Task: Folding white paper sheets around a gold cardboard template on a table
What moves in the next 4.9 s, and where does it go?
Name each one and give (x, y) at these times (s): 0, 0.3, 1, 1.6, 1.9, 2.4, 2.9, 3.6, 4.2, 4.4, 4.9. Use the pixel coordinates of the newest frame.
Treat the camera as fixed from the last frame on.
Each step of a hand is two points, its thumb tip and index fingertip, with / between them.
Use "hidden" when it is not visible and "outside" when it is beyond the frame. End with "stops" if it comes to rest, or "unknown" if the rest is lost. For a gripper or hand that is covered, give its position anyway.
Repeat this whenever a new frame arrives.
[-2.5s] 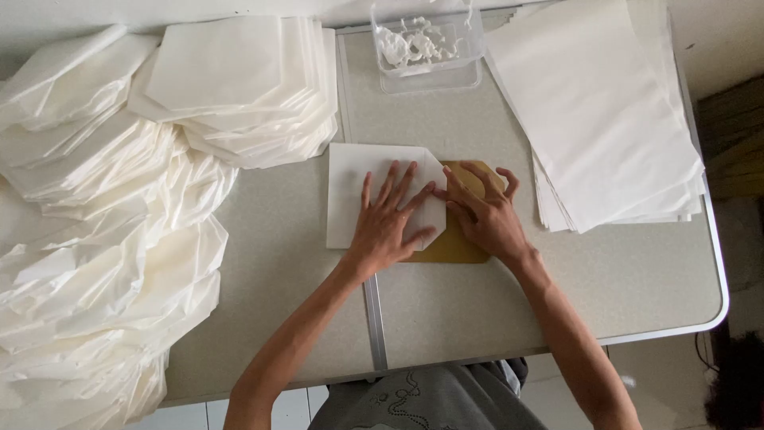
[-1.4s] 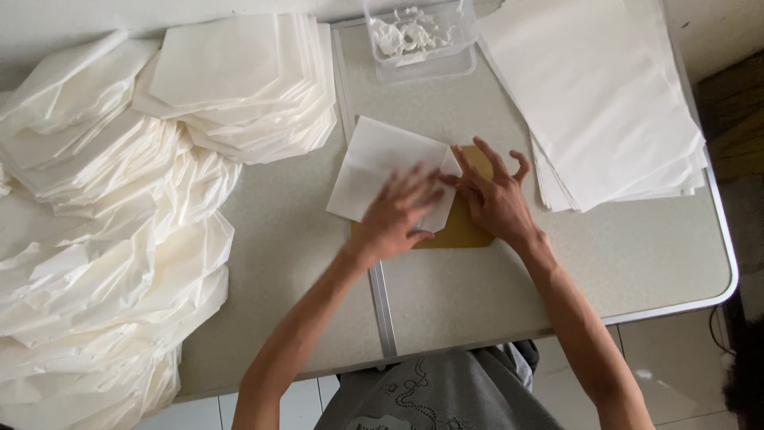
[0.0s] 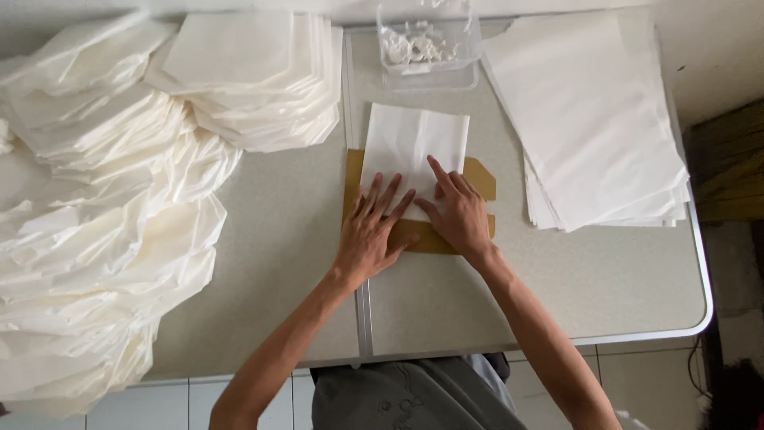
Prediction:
folded white paper bag: (413, 164) (416, 160) (412, 163) (412, 165) (412, 165) (411, 164) (412, 165) (387, 168) (380, 181) (376, 183) (376, 191)
left hand: (421, 238)/(416, 191) (414, 221)/(411, 191) (410, 213)/(409, 188) (408, 228)/(404, 193) (411, 230)/(404, 195) (407, 228)/(382, 194) (385, 221)/(357, 188) (426, 217)/(408, 183) (445, 253)/(438, 207) stops
right hand: (417, 201)/(430, 159) (417, 211)/(429, 155) (417, 204)/(434, 149) (418, 203)/(436, 146) (417, 203)/(432, 149) (417, 205)/(429, 150) (418, 206)/(431, 147) (430, 199)/(451, 149) (438, 180)/(463, 134) (425, 194)/(451, 140) (427, 176)/(452, 127)

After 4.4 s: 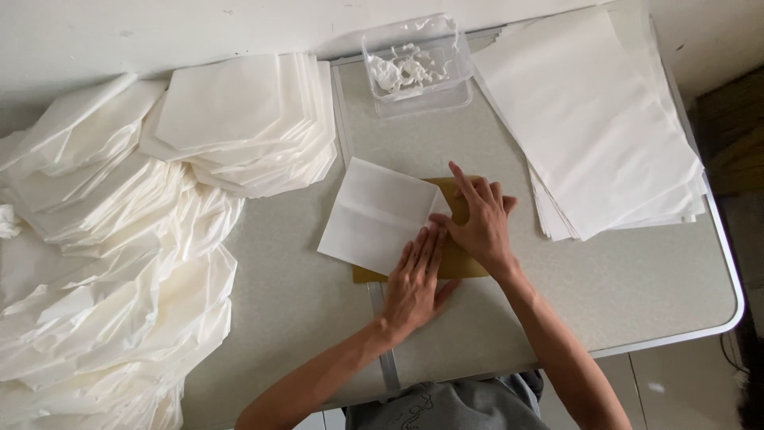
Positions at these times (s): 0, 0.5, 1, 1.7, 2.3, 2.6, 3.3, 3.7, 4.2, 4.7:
right hand: (432, 222)/(452, 166) (432, 203)/(451, 152) (423, 191)/(445, 150) (427, 198)/(437, 151) (433, 198)/(439, 144) (425, 225)/(431, 154) (442, 225)/(438, 166) (425, 224)/(433, 161) (422, 189)/(441, 137) (439, 220)/(448, 156)

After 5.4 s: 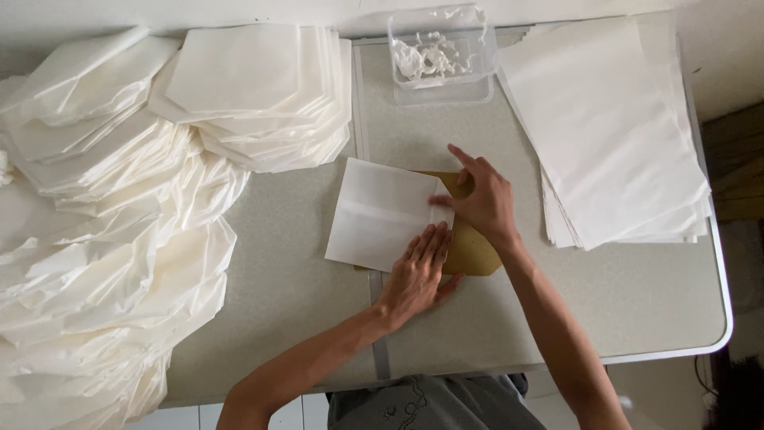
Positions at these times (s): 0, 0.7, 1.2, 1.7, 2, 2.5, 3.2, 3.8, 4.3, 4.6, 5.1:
folded white paper bag: (389, 216) (390, 216) (391, 217) (391, 218) (390, 219) (390, 215) (390, 216) (390, 213) (429, 185) stops
left hand: (466, 276)/(451, 233) (467, 274)/(453, 231) (467, 275)/(453, 231) (466, 275)/(452, 231) (466, 276)/(452, 231) (466, 274)/(452, 231) (468, 275)/(452, 231) (462, 261)/(451, 233) (408, 242)/(427, 200) (427, 209)/(424, 181) (428, 215)/(429, 179)
right hand: (431, 203)/(450, 148) (429, 217)/(456, 145) (431, 190)/(454, 131) (448, 210)/(461, 148) (432, 181)/(460, 131) (436, 183)/(458, 136) (439, 182)/(455, 138) (444, 189)/(457, 148) (447, 232)/(457, 178) (437, 220)/(452, 165) (432, 227)/(456, 156)

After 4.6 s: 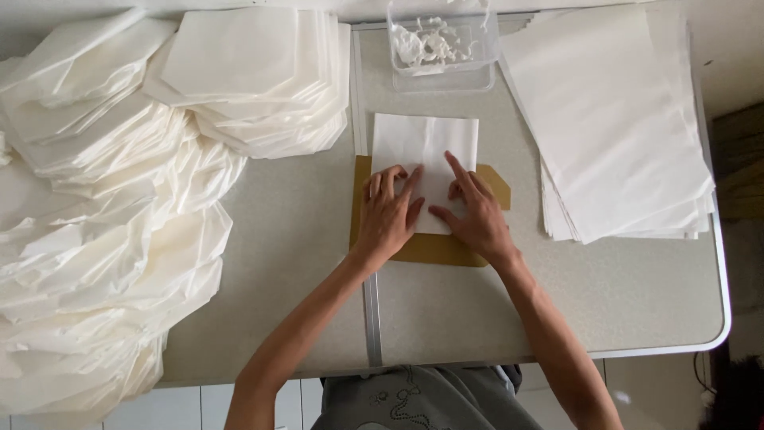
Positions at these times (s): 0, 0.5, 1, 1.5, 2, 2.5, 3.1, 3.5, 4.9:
folded white paper bag: (424, 173) (424, 174) (423, 174) (424, 174) (422, 174) (423, 174) (424, 174) (423, 174) (405, 175)
left hand: (422, 199)/(419, 171) (422, 205)/(424, 169) (424, 204)/(419, 166) (422, 204)/(419, 165) (422, 204)/(419, 165) (421, 204)/(419, 165) (422, 205)/(420, 166) (423, 204)/(420, 166) (420, 209)/(396, 170)
right hand: (431, 211)/(448, 155) (426, 217)/(452, 146) (424, 215)/(451, 146) (425, 210)/(451, 144) (425, 219)/(454, 146) (454, 218)/(450, 157) (452, 228)/(456, 156) (433, 217)/(456, 152) (422, 216)/(471, 163)

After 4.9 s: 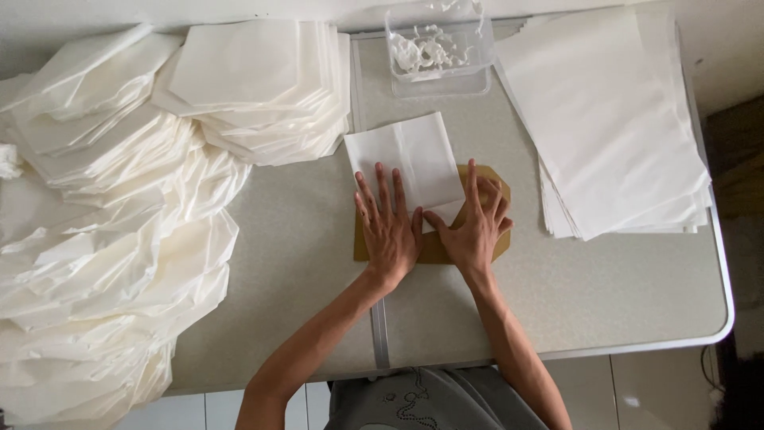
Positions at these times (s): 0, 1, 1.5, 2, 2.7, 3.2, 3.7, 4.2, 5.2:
folded white paper bag: (406, 177) (404, 174) (405, 176) (406, 176) (458, 217) (458, 215) (457, 217) (461, 217) (456, 211)
left hand: (421, 210)/(397, 172) (420, 209)/(400, 173) (419, 208)/(401, 171) (423, 210)/(403, 171) (421, 232)/(383, 169) (423, 239)/(382, 163) stops
right hand: (424, 217)/(470, 163) (424, 214)/(456, 169) (482, 209)/(493, 162) (474, 192)/(491, 151) (414, 221)/(415, 172) (400, 192)/(404, 128) (406, 224)/(413, 147) (406, 180)/(422, 125) (408, 178)/(434, 115)

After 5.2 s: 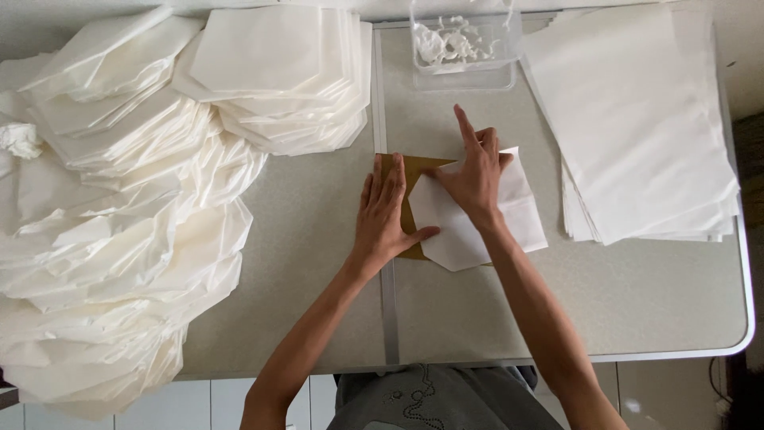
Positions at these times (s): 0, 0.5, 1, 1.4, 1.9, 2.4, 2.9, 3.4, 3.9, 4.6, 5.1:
folded white paper bag: (475, 209) (476, 209) (477, 210) (478, 208) (477, 210) (478, 209) (478, 210) (477, 204) (450, 171) (431, 169) (433, 169)
left hand: (441, 234)/(401, 157) (440, 233)/(397, 158) (439, 235)/(410, 161) (439, 234)/(424, 182) (440, 233)/(420, 175) (443, 253)/(424, 181) (442, 258)/(427, 178) (418, 205)/(418, 180) (438, 248)/(442, 211) (463, 253)/(437, 200) (435, 242)/(428, 203)
right hand: (426, 174)/(457, 110) (418, 228)/(426, 149) (419, 186)/(433, 120) (433, 222)/(452, 166) (417, 168)/(450, 108) (427, 222)/(449, 147) (428, 230)/(438, 159) (454, 289)/(454, 193) (445, 245)/(446, 211) (450, 223)/(468, 181) (456, 232)/(464, 193)

